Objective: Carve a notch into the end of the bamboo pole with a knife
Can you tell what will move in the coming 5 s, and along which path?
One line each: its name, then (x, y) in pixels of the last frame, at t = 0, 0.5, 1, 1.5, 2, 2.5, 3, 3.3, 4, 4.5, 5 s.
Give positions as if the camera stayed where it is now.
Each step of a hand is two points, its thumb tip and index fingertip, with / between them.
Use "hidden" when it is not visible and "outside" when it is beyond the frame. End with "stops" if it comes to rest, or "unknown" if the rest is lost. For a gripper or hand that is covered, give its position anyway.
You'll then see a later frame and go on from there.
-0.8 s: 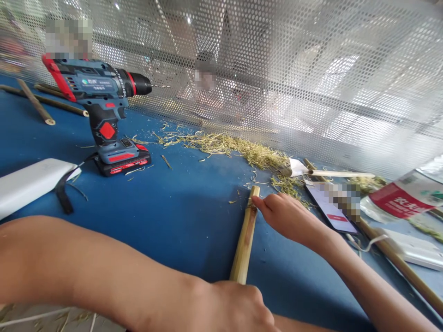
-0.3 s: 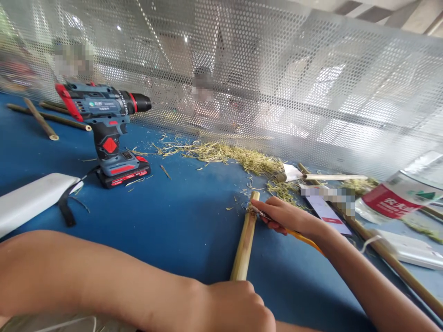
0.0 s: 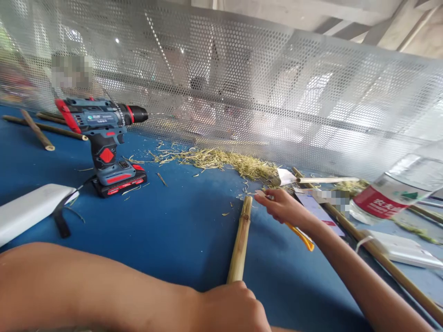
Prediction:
pale shaved bamboo pole: hidden (227, 265) (229, 267) (229, 264) (226, 272) (228, 280) (228, 274) (229, 274) (236, 241) (235, 242) (237, 235)
orange utility knife: (291, 227) (280, 232) (282, 233) (283, 231) (283, 231) (283, 231) (285, 235) (285, 236) (286, 237) (290, 239) (301, 249)
right hand: (250, 195)/(262, 206) (242, 204)/(251, 207) (241, 205)/(253, 209) (243, 205)/(255, 210) (242, 205)/(256, 211) (242, 207)/(258, 213) (243, 205)/(257, 213) (243, 204)/(257, 213) (256, 207)/(259, 205) (255, 211)/(263, 217) (258, 205)/(267, 221)

